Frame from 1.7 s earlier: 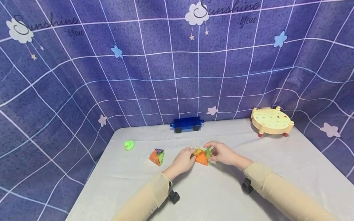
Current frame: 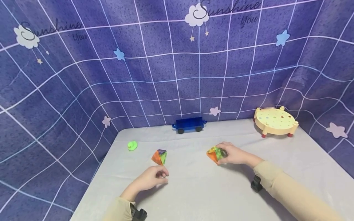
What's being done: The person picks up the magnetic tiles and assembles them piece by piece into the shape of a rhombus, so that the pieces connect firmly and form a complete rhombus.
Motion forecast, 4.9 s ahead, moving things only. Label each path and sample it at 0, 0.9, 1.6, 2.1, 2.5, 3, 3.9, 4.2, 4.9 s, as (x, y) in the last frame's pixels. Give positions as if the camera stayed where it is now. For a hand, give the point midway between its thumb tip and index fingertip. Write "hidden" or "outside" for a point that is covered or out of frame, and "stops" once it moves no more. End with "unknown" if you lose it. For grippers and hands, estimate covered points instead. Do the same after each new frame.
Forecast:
orange, yellow and green magnetic tile pyramid: (215, 155) (220, 155) (218, 157) (212, 157) (207, 157) stops
orange, purple and green magnetic tile pyramid: (160, 157) (162, 157) (185, 159) (195, 159) (198, 159) (197, 159) (198, 160) stops
left hand: (165, 178) (159, 158) (180, 159) (189, 159) (192, 159) (192, 158) (192, 159) stops
right hand: (212, 156) (218, 156) (215, 157) (210, 157) (206, 156) (206, 155) (205, 153) stops

